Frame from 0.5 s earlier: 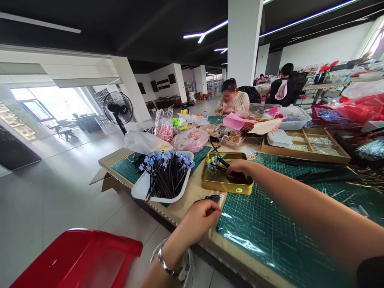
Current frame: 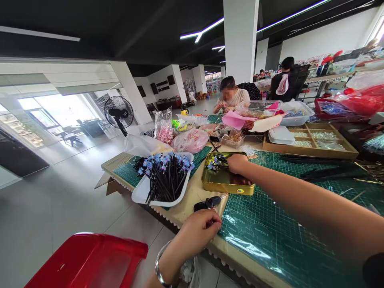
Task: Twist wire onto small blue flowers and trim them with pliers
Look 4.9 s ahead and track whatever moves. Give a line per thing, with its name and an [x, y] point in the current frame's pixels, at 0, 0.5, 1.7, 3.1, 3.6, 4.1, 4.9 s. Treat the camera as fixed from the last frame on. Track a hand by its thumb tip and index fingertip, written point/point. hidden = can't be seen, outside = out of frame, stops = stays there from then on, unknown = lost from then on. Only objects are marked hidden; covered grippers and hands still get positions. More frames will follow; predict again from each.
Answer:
bunch of black sticks with blue flowers: [221, 164] [222, 165] [224, 171] [223, 173] [223, 173] [223, 173] hidden
bunch of black sticks with blue flowers: hidden hidden hidden hidden [169, 169] [171, 167] [202, 161]
left hand: [219, 225]/[222, 227] [221, 232]/[224, 234] [216, 187]/[215, 188] [158, 177]/[156, 180] [162, 172]/[161, 174] unknown
right hand: [226, 169]/[228, 165] [226, 171]/[227, 168] [222, 179]/[225, 178] [162, 181]/[166, 179] [163, 179]/[167, 177] [163, 173]/[164, 173] [198, 159]/[198, 163]

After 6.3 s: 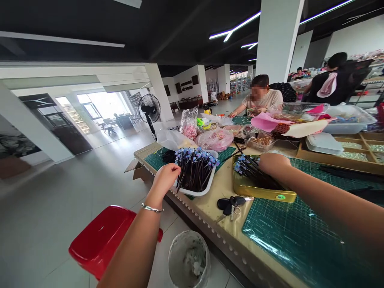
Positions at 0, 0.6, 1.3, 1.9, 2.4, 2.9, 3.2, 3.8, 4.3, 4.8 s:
large bunch of black sticks with blue flowers: hidden [200, 163] [220, 154] [229, 175] [230, 177] [232, 180] [223, 177] [207, 169] [210, 166] [234, 172]
left hand: [181, 169]/[181, 173] [197, 167]/[194, 168] [194, 160]/[193, 162] [197, 167]/[193, 168] [195, 162]/[190, 162] [192, 152]/[190, 153] [194, 155]/[193, 156] [194, 158]/[195, 159] [199, 149]/[199, 151] [197, 144]/[200, 151]
right hand: [250, 158]/[253, 156] [191, 164]/[192, 165] [213, 146]/[211, 146] [218, 161]/[216, 163] unknown

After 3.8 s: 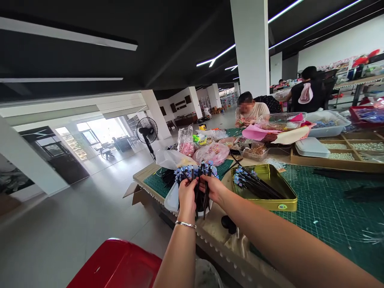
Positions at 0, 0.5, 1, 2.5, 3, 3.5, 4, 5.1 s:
large bunch of black sticks with blue flowers: [206, 186] [209, 182] [232, 186] [303, 232] [297, 229] [294, 228] [278, 214] [321, 222]
left hand: [193, 176]/[194, 177] [196, 166]/[197, 169] [194, 163]/[197, 168] unknown
right hand: [200, 172]/[198, 173] [200, 173]/[199, 174] [218, 173]/[216, 178] [285, 234]/[293, 238] [279, 229]/[291, 237] [274, 229]/[287, 235] [261, 204]/[263, 205] [305, 224]/[303, 225]

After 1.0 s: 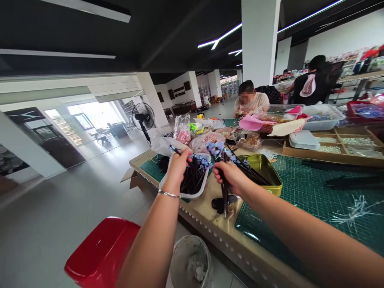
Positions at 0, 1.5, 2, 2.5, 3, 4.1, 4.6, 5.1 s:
large bunch of black sticks with blue flowers: [223, 172] [281, 211] [276, 209] [274, 208] [262, 197] [297, 203] [291, 211] [288, 212]
right hand: [211, 160]/[209, 165] [265, 212]/[271, 216] [260, 209]/[270, 215] [256, 208]/[266, 214] [248, 188]/[249, 189] [283, 205]/[281, 206] [275, 213]/[278, 218] [272, 216]/[274, 222]

